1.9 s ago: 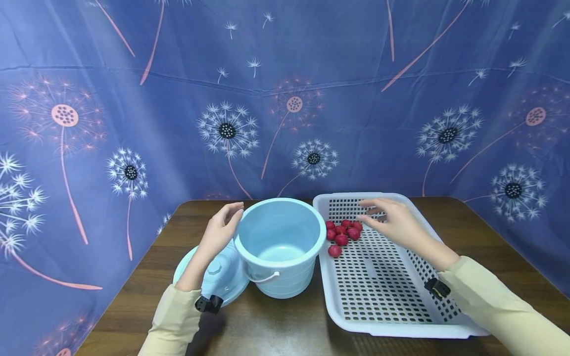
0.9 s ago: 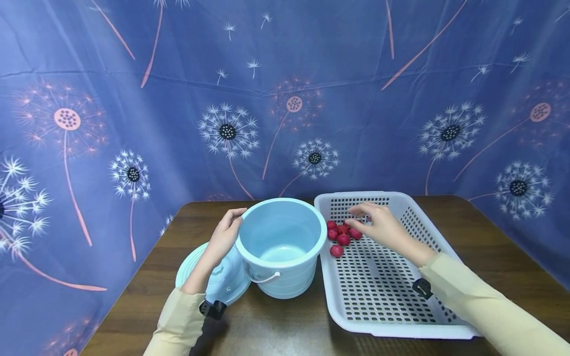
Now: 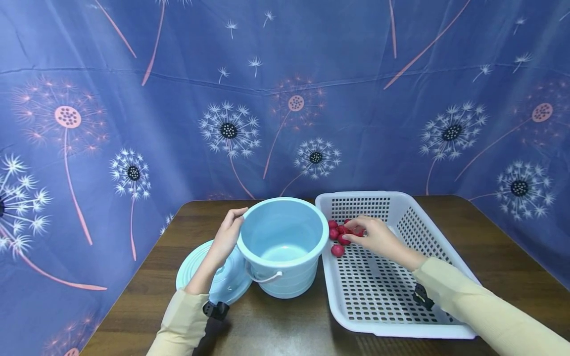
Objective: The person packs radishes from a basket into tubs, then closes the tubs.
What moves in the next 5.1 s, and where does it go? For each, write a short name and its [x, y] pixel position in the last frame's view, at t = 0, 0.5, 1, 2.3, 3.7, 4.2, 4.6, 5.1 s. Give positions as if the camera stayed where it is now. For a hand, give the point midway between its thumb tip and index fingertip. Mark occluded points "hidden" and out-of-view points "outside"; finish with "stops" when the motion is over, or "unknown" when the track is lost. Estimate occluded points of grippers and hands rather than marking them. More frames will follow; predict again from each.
red radish: [338, 251] [338, 251] [337, 250] [337, 252] [338, 204] [322, 192] [302, 192] [281, 205]
right hand: [351, 234] [347, 244] [345, 246] [344, 256] [344, 206] [326, 193] [306, 194] [285, 207]

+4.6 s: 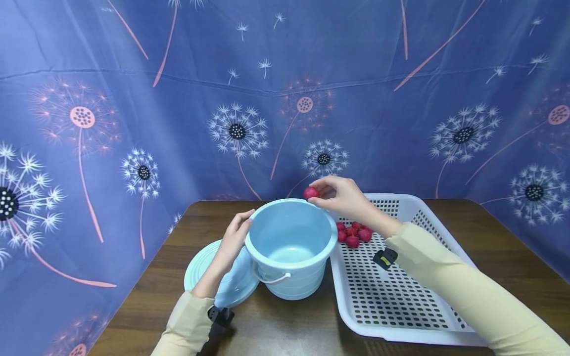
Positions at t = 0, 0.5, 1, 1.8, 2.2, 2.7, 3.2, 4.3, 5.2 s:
red radish: [311, 194] [289, 206] [280, 217] [278, 228] [278, 235] [280, 237] [283, 246] hidden hidden
right hand: [314, 195] [293, 208] [283, 221] [279, 232] [281, 237] [282, 238] [283, 236] [279, 233] [302, 209]

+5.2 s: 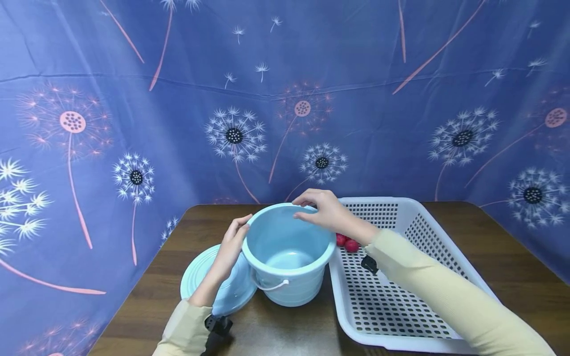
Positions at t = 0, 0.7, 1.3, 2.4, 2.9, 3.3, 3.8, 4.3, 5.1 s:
red radish: [352, 245] [352, 245] [352, 245] [352, 245] [352, 246] [352, 248] [353, 249] [352, 249] [351, 229]
right hand: [298, 212] [341, 211] [355, 227] [356, 247] [357, 248] [357, 251] [357, 254] [356, 255] [356, 229]

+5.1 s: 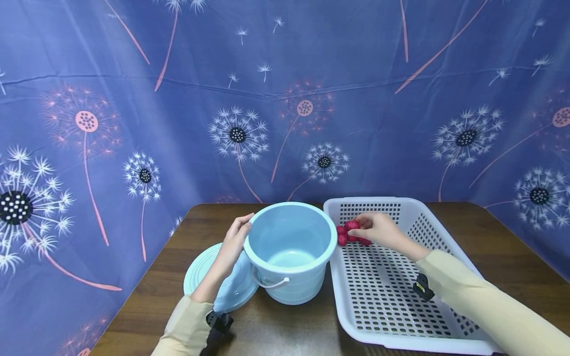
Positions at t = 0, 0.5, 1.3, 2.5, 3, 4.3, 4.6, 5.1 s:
red radish: [352, 227] [349, 211] [326, 195] [278, 220] [273, 230] [277, 237] [277, 238] hidden
right hand: [358, 228] [355, 212] [331, 195] [282, 222] [276, 233] [279, 240] stops

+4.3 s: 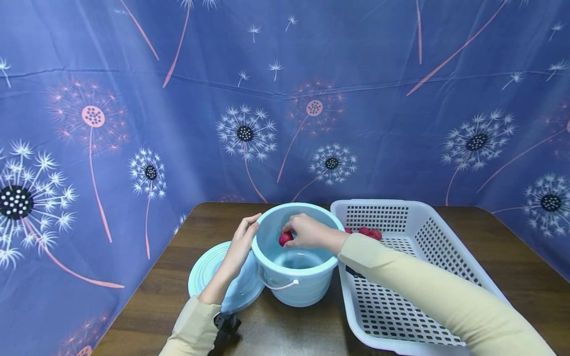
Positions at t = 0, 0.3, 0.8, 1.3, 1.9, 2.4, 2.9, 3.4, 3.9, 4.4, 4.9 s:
right hand: [287, 241] [288, 240] [289, 240] [288, 240] [287, 233] [305, 213] [336, 203] [359, 210] [373, 218] [376, 229] [376, 239]

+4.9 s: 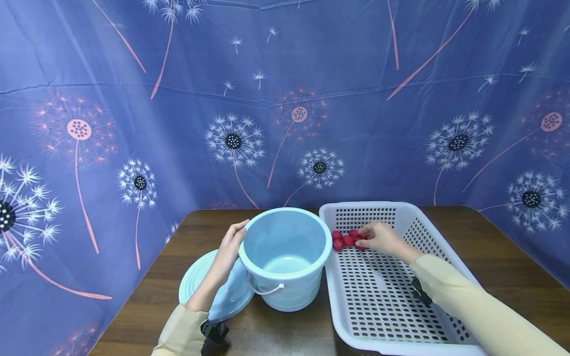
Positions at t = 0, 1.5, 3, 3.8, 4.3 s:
red radish: [362, 243] [361, 244] [359, 229] [356, 216] [347, 210]
right hand: [364, 241] [367, 249] [365, 230] [362, 217] [352, 211]

